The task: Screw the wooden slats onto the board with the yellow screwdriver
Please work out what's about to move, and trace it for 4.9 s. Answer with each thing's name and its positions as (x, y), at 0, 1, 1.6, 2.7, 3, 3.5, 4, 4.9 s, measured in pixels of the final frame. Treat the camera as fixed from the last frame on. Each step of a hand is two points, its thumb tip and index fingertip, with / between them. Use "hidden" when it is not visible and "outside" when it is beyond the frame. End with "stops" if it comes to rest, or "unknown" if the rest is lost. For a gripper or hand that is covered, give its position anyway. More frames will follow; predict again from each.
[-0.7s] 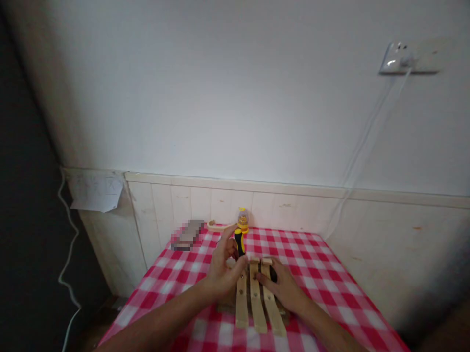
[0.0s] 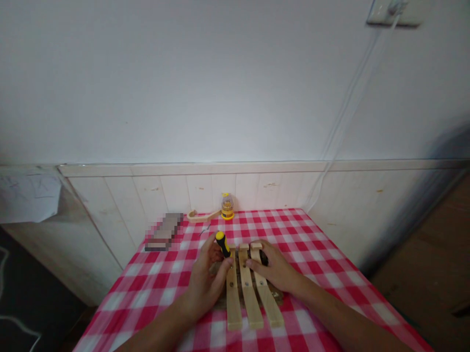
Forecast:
yellow and black screwdriver: (223, 245) (228, 245) (227, 246) (229, 258) (230, 258) (231, 259) (220, 245) (225, 246)
left hand: (226, 258)/(215, 231) (227, 256)/(220, 229) (226, 257)/(218, 228) (234, 270)/(224, 247) (233, 272)/(226, 246) (230, 273)/(226, 244) (225, 255)/(213, 232) (228, 257)/(220, 234)

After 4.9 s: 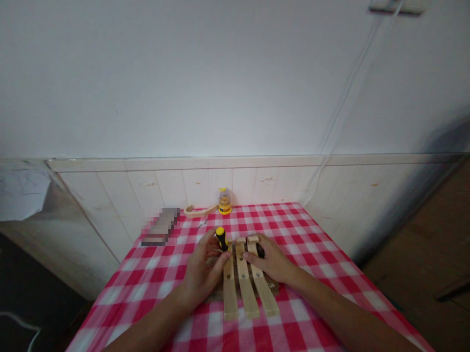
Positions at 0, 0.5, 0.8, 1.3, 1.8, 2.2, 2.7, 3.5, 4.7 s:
yellow and black screwdriver: (222, 240) (227, 239) (228, 240) (225, 243) (227, 249) (227, 251) (227, 252) (220, 239) (226, 242)
left hand: (224, 250)/(217, 228) (224, 251)/(221, 228) (224, 251)/(223, 228) (224, 257)/(217, 228) (229, 261)/(224, 232) (230, 264)/(224, 235) (229, 264)/(224, 237) (223, 250)/(211, 227) (225, 253)/(220, 230)

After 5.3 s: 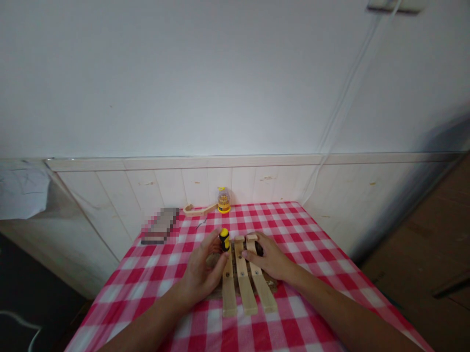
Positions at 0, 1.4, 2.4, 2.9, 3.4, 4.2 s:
yellow and black screwdriver: (225, 241) (226, 252) (221, 240) (223, 241) (225, 238) (222, 243)
left hand: (222, 254)/(218, 229) (226, 261)/(223, 236) (222, 250)/(215, 227) (226, 250)/(219, 228) (226, 249)/(227, 235) (222, 256)/(215, 226)

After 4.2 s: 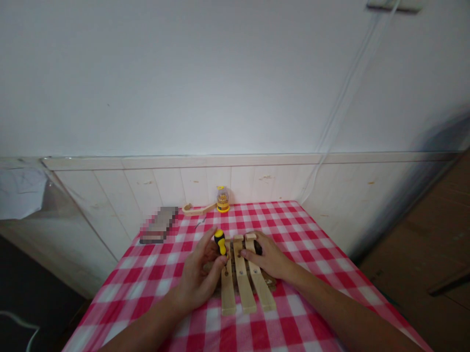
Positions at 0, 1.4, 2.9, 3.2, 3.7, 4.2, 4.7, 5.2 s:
left hand: (221, 255)/(214, 225) (222, 252)/(211, 227) (221, 250)/(218, 227) (221, 251)/(213, 225) (224, 257)/(218, 231) (222, 249)/(214, 225) stops

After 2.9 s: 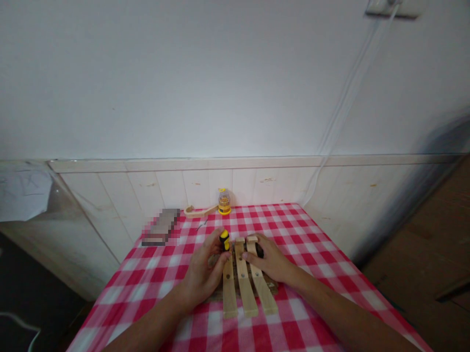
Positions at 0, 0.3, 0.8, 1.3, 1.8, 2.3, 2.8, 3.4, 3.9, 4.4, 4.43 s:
yellow and black screwdriver: (225, 242) (221, 242) (224, 249) (221, 241) (225, 242) (226, 241) (225, 241) (224, 241) (219, 242) (226, 251) (226, 252)
left hand: (223, 253)/(220, 229) (223, 253)/(215, 227) (226, 260)/(220, 234) (224, 251)/(216, 227) (229, 250)/(223, 231) (226, 252)/(224, 228) (225, 251)/(220, 224) (225, 252)/(218, 224) (223, 254)/(210, 225) (229, 263)/(222, 237) (229, 263)/(222, 237)

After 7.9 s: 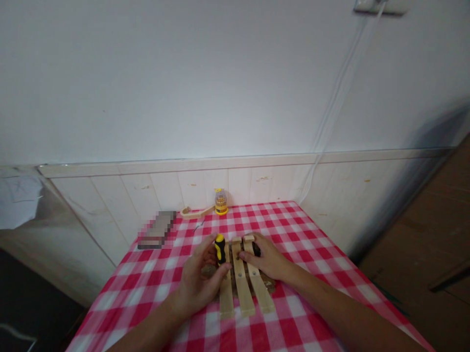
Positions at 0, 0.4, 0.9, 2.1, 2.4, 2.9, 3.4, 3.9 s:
left hand: (224, 261)/(215, 234) (227, 263)/(219, 239) (227, 264)/(220, 241) (221, 250)/(213, 229) stops

